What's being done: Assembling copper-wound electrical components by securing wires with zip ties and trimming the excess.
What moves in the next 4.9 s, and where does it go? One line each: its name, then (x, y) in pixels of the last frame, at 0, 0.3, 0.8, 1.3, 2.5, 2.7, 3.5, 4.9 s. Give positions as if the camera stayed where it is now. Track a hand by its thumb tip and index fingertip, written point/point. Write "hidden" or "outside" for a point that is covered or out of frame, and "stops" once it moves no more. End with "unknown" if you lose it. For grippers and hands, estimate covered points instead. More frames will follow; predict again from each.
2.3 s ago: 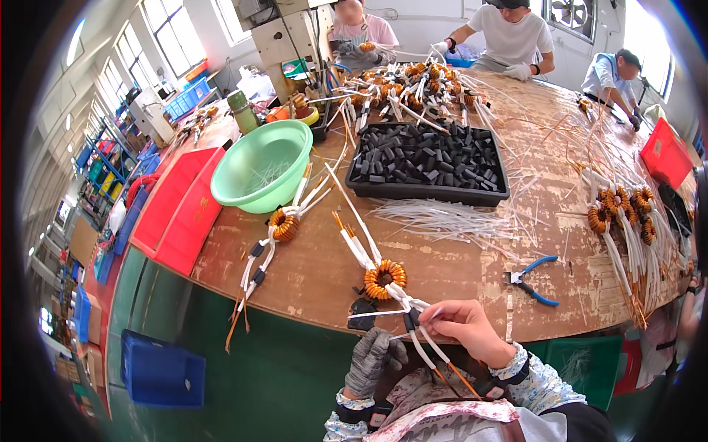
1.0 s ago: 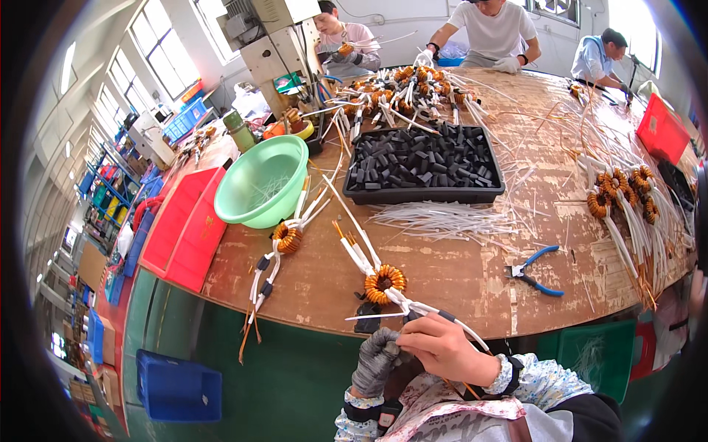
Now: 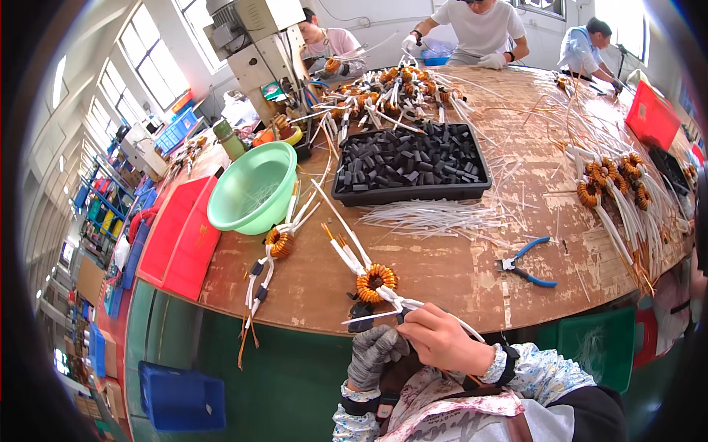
white zip tie: hidden (398, 336) (406, 327) (423, 324) (417, 326) (419, 326) (410, 332) hidden
left hand: (394, 332)/(401, 343) (387, 345)/(395, 359) (373, 338)/(381, 341) (409, 327)/(405, 320) (389, 334)/(394, 335) (405, 332)/(400, 322) (401, 333)/(407, 330) (416, 326)/(398, 298)
right hand: (414, 336)/(405, 330) (415, 333)/(413, 328) (422, 329)/(423, 342) (428, 326)/(431, 341) (422, 330)/(422, 345) (422, 330)/(423, 346) (420, 331)/(422, 348) (465, 353)/(473, 356)

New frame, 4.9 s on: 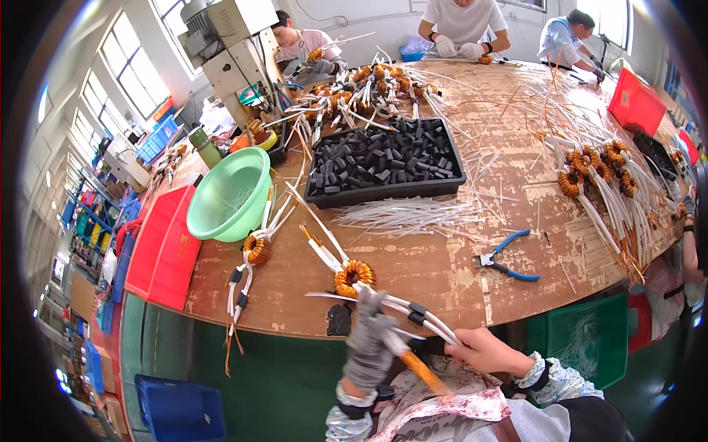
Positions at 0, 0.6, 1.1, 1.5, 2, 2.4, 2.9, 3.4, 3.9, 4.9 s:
copper-wound ring coil with white leads: (354, 278) (337, 295) (333, 295) (333, 295) (349, 303) (348, 296) (353, 298) stops
white zip tie: hidden (297, 307) (294, 312) (294, 312) (310, 321) (309, 315) (316, 314) (326, 316) (324, 314) (321, 311)
white zip tie: hidden hidden hidden (398, 211) (377, 254) (374, 252) (378, 253) (392, 249) (389, 250) (393, 337)
left hand: (394, 327)/(374, 299) (307, 339)/(299, 308) (374, 353)/(379, 350) (384, 345)/(392, 348) (407, 348)/(413, 351) (421, 364)/(422, 356) (426, 374)/(431, 372) (418, 376)/(429, 363) (393, 348)/(404, 342) (386, 348)/(386, 340)
right hand: (447, 352)/(457, 354) (429, 297)/(428, 290) (427, 222)/(426, 222) (404, 235)/(406, 232) (380, 268)/(379, 270) (379, 266)/(379, 270) (383, 265)/(382, 268) (392, 265)/(393, 271) (390, 266)/(390, 270) (394, 341)/(384, 334)

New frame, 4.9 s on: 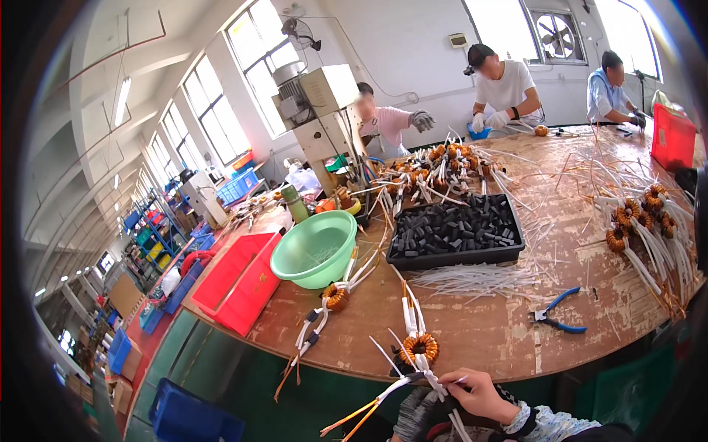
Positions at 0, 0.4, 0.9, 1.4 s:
left hand: (439, 396)/(441, 389) (423, 396)/(429, 394) (422, 396)/(426, 393) (416, 398)/(422, 400)
right hand: (449, 388)/(441, 380) (440, 396)/(443, 391) (440, 389)/(445, 385) (434, 400)/(431, 399)

